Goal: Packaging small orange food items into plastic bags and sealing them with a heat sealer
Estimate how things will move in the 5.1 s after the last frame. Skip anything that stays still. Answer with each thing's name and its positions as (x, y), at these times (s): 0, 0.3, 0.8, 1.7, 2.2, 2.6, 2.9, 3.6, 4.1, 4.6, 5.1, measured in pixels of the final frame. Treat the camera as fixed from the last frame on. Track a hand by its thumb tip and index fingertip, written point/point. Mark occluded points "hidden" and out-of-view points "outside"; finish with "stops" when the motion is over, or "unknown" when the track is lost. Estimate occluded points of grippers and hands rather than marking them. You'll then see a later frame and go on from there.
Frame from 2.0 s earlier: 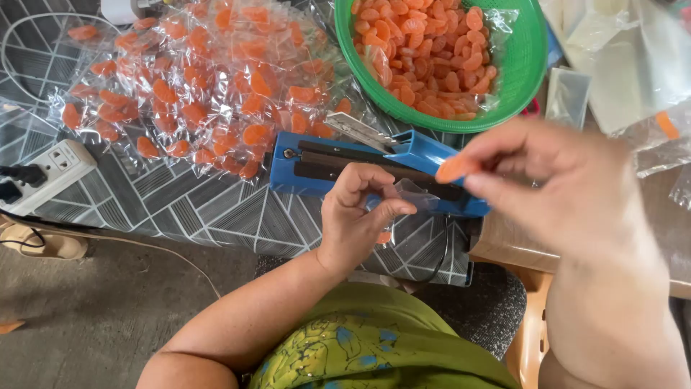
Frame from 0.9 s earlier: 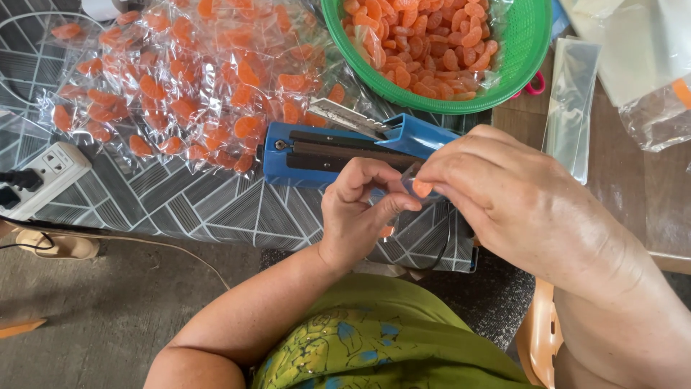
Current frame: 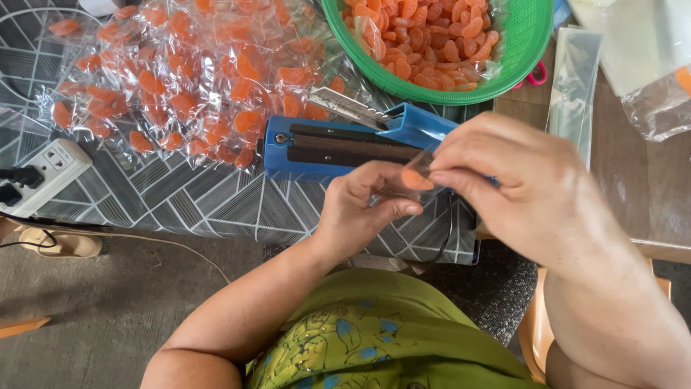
clear plastic sleeve with candies: (410, 192) (428, 202) (387, 198) (390, 192) (390, 196) (390, 199) (388, 201) (390, 207) (390, 208) (387, 205) (384, 218)
orange candy slice: (417, 180) (432, 191) (387, 189) (391, 170) (392, 171) (392, 171) (392, 169) (392, 171) (392, 168) (390, 171) hidden
left hand: (421, 209)/(415, 182) (410, 241)/(423, 208) (387, 213)/(393, 197) (387, 199)/(396, 191) (388, 197)/(396, 190) (391, 237)/(395, 199) (397, 248)/(396, 202) (393, 257)/(395, 203) (395, 240)/(395, 202) (394, 239)/(395, 202) (392, 240)/(393, 192)
right hand: (435, 174)/(434, 173) (459, 155)/(460, 159) (398, 206)/(398, 204) (460, 95)/(455, 34) (362, 88)/(373, 35) (361, 87)/(379, 38) (357, 86)/(380, 30) (355, 91)/(379, 42) (372, 80)/(393, 34) (425, 189)/(402, 161) (410, 176)/(377, 144)

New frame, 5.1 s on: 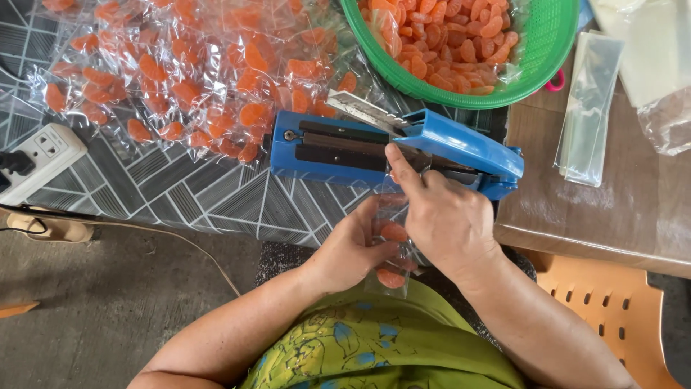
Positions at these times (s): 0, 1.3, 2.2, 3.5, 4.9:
pink-handled scissors: (555, 81) (555, 81) (555, 81) (439, 282) (406, 270)
clear plastic sleeve with candies: (395, 225) (412, 216) (337, 202) (388, 212) (388, 218)
orange candy slice: hidden (407, 217) (341, 202) (389, 211) (392, 221)
left hand: (402, 247)/(404, 197) (391, 248)/(378, 184) (335, 236)/(347, 204) (369, 251)/(398, 209) (372, 261)/(399, 221)
right hand: (425, 183)/(393, 148) (428, 203)/(427, 201) (529, 192)/(523, 185) (440, 303)/(419, 262) (404, 291)/(385, 253)

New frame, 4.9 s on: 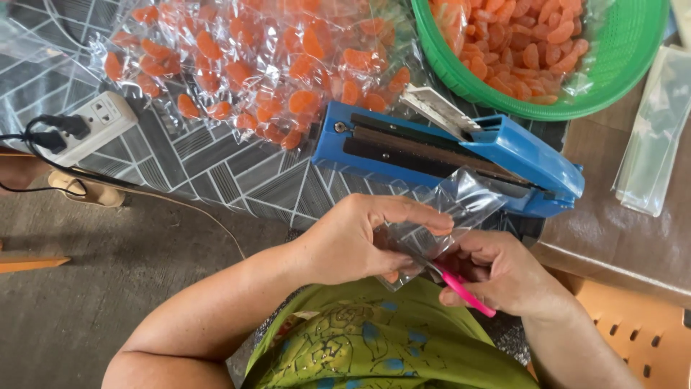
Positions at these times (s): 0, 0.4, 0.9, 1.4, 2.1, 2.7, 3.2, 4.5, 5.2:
pink-handled scissors: (451, 281) (458, 285) (465, 277) (481, 249) (474, 299) (478, 299) (473, 296) (539, 286) outside
clear plastic sleeve with candies: (436, 225) (357, 248) (475, 267) (444, 236) (434, 244) (441, 241) (439, 252) (340, 40) hidden
left hand: (413, 267)/(448, 230) (370, 247)/(400, 204) (332, 160)/(300, 71) (428, 255)/(441, 210) (404, 245)/(448, 213) (412, 250)/(458, 239) (412, 260)/(462, 229) (323, 69)/outside (406, 335)/(409, 312)
right hand: (440, 301)/(422, 259) (446, 306)/(432, 262) (435, 298)/(437, 239) (445, 243)/(496, 203) (468, 334)/(446, 289) (462, 328)/(452, 291) (459, 323)/(451, 299) (545, 319)/(534, 273) (675, 188)/(687, 175)

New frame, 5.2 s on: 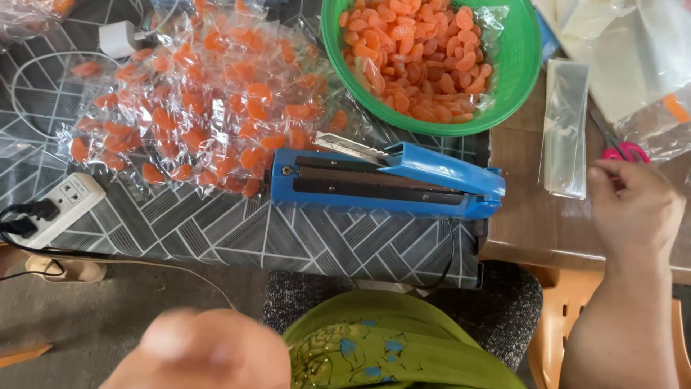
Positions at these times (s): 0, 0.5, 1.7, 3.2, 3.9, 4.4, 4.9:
clear plastic sleeve: hidden (566, 128) (568, 135) (384, 264) (388, 218) (393, 224) (388, 240)
orange candy slice: hidden hidden hidden hidden hidden (436, 164) (388, 222)
right hand: (594, 175)/(600, 162) (548, 190)/(545, 171) (584, 167)/(593, 164) (466, 194)/(464, 187) (439, 79)/(428, 65) (442, 153)/(441, 143) (400, 243)/(396, 222)

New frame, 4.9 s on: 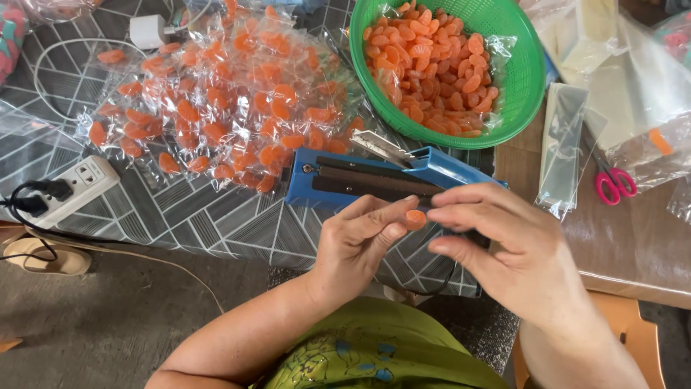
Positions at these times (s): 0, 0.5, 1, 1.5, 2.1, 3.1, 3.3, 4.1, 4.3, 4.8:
clear plastic sleeve: (415, 236) (422, 256) (386, 227) (397, 154) (395, 175) (395, 188) (394, 188) (393, 189) (395, 190) (402, 146)
orange candy slice: (416, 218) (401, 216) (388, 214) (378, 212) (390, 200) stops
left hand: (402, 230)/(411, 202) (420, 263)/(425, 246) (379, 270)/(388, 265) (388, 222)/(386, 219) (401, 204)/(392, 223) (404, 218)/(403, 224) (403, 219)/(400, 226) (401, 221)/(398, 227) (401, 219)/(398, 226) (398, 214)/(399, 227)
right hand: (431, 237)/(429, 216) (444, 231)/(448, 224) (430, 211)/(435, 193) (464, 145)/(458, 91) (388, 138)/(394, 77) (370, 136)/(381, 84) (370, 135)/(383, 83) (371, 133)/(385, 82) (372, 131)/(385, 83) (449, 141)/(449, 107)

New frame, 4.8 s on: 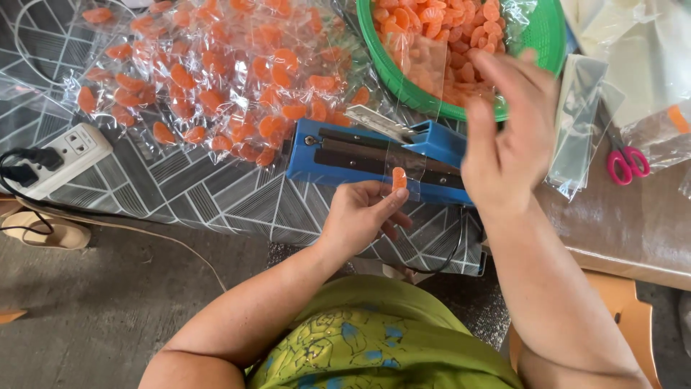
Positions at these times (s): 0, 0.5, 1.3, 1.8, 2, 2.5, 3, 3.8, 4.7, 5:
clear plastic sleeve: (412, 119) (414, 119) (403, 167) (405, 166) (405, 166) (403, 165) (412, 119) (414, 119) (413, 154) (409, 170)
orange candy slice: (399, 179) (400, 178) (401, 182) (401, 180) (401, 180) (399, 179) (400, 179) (402, 178) (405, 194) (404, 193)
right hand: (469, 108)/(470, 72) (464, 74)/(453, 17) (375, 92)/(396, 41) (376, 93)/(400, 41) (376, 93)/(400, 40) (379, 89)/(406, 38) (459, 196)/(450, 180) (441, 189)/(416, 153) (434, 82)/(440, 17) (400, 94)/(416, 42)

